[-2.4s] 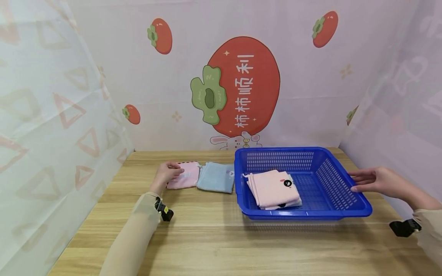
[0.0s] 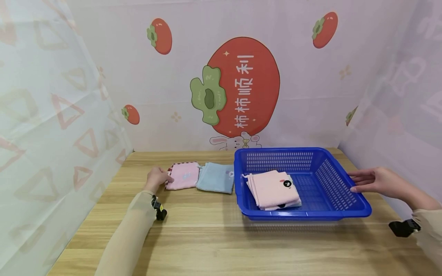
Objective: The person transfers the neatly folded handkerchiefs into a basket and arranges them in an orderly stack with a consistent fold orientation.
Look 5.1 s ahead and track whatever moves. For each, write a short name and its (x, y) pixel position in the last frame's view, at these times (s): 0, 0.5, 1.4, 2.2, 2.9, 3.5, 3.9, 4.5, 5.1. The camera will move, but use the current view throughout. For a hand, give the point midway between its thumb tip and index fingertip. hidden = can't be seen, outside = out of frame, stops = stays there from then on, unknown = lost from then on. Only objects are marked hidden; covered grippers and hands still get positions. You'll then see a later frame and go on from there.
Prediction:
pink folded handkerchief with dark-stitched edge: (183, 176) (183, 176) (183, 176) (183, 176) (182, 175) (180, 174) (179, 172) (177, 169) (179, 166)
left hand: (168, 180) (170, 181) (168, 177) (168, 177) (167, 173) (167, 171) (167, 167) (166, 164) (169, 160)

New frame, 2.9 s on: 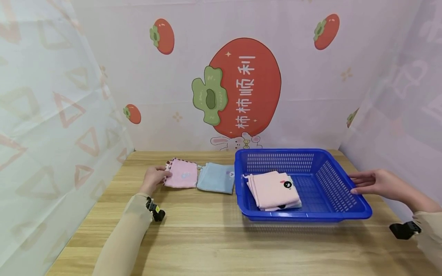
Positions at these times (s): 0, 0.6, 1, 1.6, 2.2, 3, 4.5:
pink folded handkerchief with dark-stitched edge: (182, 174) (180, 173) (179, 172) (178, 169) (180, 165) (186, 162) (201, 157)
left hand: (168, 173) (167, 170) (168, 167) (167, 163) (170, 159) (177, 157) (192, 152)

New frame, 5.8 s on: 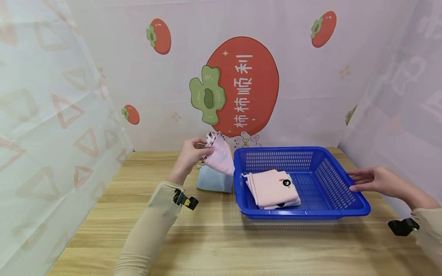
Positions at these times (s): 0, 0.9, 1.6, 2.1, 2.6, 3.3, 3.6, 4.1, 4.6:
pink folded handkerchief with dark-stitched edge: (220, 155) (231, 155) (241, 155) (249, 156) (255, 154) (264, 155) (269, 156) (273, 162) (277, 164)
left hand: (212, 149) (222, 147) (232, 148) (240, 148) (246, 146) (255, 147) (259, 149) (265, 153) (271, 156)

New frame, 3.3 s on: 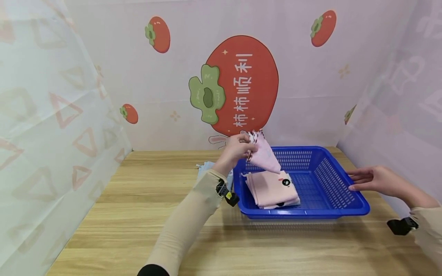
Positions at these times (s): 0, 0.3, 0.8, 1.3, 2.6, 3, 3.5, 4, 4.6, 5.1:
pink folded handkerchief with dark-stitched edge: (264, 154) (269, 155) (273, 161) (277, 164) (280, 174) (280, 176) (279, 178) (278, 178) (269, 182) (269, 182)
left hand: (254, 147) (259, 149) (265, 153) (271, 156) (277, 166) (275, 170) (272, 171) (271, 170) (265, 162) (262, 158)

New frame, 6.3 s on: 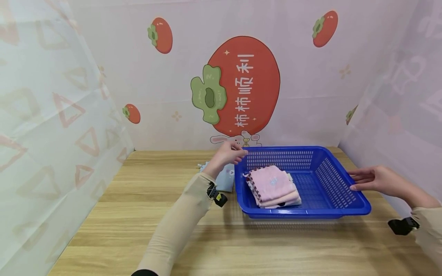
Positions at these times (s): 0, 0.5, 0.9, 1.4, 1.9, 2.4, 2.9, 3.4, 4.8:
left hand: (245, 152) (238, 156) (232, 158) (225, 161) (220, 164) (215, 166) (210, 168) (206, 170) (203, 174)

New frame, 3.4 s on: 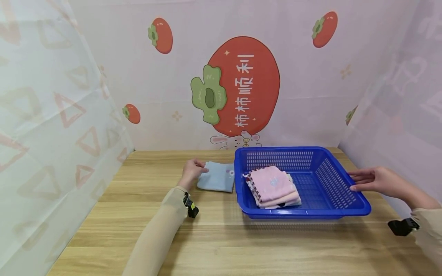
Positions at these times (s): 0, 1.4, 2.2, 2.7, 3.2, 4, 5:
left hand: (205, 170) (203, 175) stops

